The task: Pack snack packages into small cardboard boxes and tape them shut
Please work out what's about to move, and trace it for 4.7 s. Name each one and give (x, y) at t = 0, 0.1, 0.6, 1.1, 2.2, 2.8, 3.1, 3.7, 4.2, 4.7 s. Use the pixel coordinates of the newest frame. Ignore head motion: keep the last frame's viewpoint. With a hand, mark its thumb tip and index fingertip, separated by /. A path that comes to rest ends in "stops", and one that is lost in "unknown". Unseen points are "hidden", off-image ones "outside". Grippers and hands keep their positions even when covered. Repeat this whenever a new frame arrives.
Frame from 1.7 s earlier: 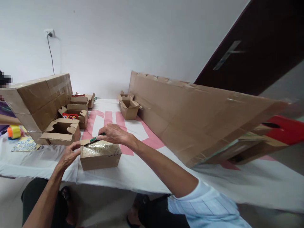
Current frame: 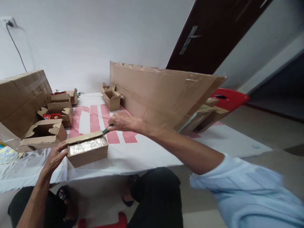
green-handled knife: (107, 130) (113, 129) (127, 147) (132, 150) stops
yellow snack box: hidden hidden hidden (89, 148) (89, 148) (89, 148) (88, 149) (86, 133) (79, 123) (79, 118)
left hand: (71, 149)/(73, 145) (71, 149)/(73, 145) (73, 151)/(74, 145) (75, 163)/(68, 140) (76, 162)/(69, 140) (75, 167)/(69, 141) (78, 158)/(75, 143) (77, 139)/(76, 128) (76, 134)/(71, 129) (80, 129)/(77, 127)
right hand: (106, 130)/(113, 130) (114, 128)/(120, 129) (130, 150)/(128, 147) (101, 163)/(104, 139) (108, 137)/(106, 138) (102, 147)/(99, 144) (101, 147)/(99, 145) (91, 122)/(91, 120) (97, 118)/(96, 119) (89, 125)/(86, 121)

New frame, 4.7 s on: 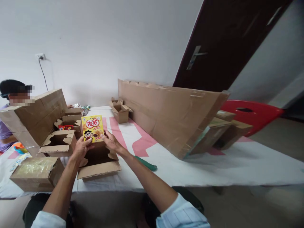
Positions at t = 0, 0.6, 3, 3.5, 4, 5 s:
yellow snack box: (93, 129) (92, 122) (125, 131) (124, 131) (100, 124) (69, 137)
small open cardboard box: (59, 143) (59, 143) (68, 131) (70, 127) stops
left hand: (93, 139)/(90, 136) (92, 133)/(90, 130) (75, 137)/(66, 138) (77, 132)/(70, 132) (79, 127)/(75, 119) (66, 139)/(66, 133)
right hand: (101, 135)/(98, 131) (99, 128)/(97, 124) (124, 141)/(127, 140) (124, 141)/(127, 141) (106, 133)/(109, 129) (109, 150)/(110, 142)

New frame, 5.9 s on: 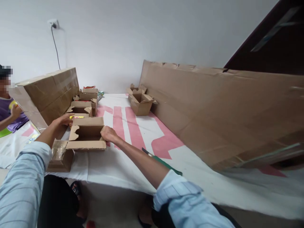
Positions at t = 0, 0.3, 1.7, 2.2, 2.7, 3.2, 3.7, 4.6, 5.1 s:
green-handled knife: (161, 163) (161, 163) (161, 163) (161, 163) (161, 163) (161, 163) (160, 162) (137, 143) (105, 145)
small cardboard box with notched flaps: (88, 135) (85, 131) (74, 126) stops
yellow snack box: (77, 118) (69, 119) hidden hidden hidden hidden hidden hidden hidden
small taped cardboard box: (60, 156) (60, 156) (60, 156) (60, 156) (86, 156) (108, 156) stops
left hand: (76, 122)/(77, 117) (69, 123)/(67, 123) (79, 131)/(74, 135) unknown

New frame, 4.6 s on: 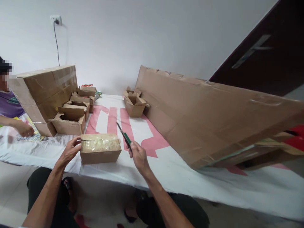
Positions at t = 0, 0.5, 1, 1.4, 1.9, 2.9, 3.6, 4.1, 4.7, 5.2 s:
green-handled knife: (127, 139) (100, 138) (99, 136) (98, 135) (108, 134) (152, 151) (158, 162) stops
small taped cardboard box: (101, 149) (102, 149) (101, 149) (101, 150) (100, 149) (99, 147) (100, 144) (109, 149) stops
left hand: (86, 146)/(86, 139) (87, 146)/(87, 139) (86, 146)/(87, 140) (86, 145)/(87, 139) (86, 146)/(88, 140) (89, 149)/(89, 137) (88, 155)/(86, 131) (101, 152)/(98, 134) (87, 143)/(90, 134) (96, 147)/(96, 138)
right hand: (128, 142)/(125, 147) (103, 136)/(103, 141) unknown

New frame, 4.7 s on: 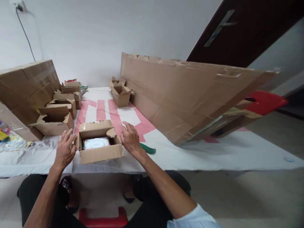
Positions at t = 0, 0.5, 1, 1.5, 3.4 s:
pink wet wipes pack: (96, 143) (96, 143) (96, 143) (89, 147) (87, 111)
left hand: (75, 143)/(77, 133) (84, 145)/(83, 136) (94, 154)/(83, 137) (95, 157)/(83, 138) (85, 118)/(81, 109)
right hand: (122, 132)/(118, 125) (114, 130)/(112, 126) (105, 140)/(105, 139) (105, 151)/(99, 144) (103, 104)/(97, 106)

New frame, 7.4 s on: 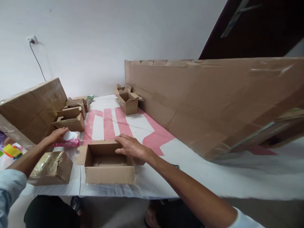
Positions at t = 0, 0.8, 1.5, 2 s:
small taped cardboard box: (109, 163) (97, 148) (67, 144) (68, 141)
right hand: (118, 150)/(115, 144) (110, 136)/(110, 139) (88, 139)/(87, 133) (106, 165)/(102, 161)

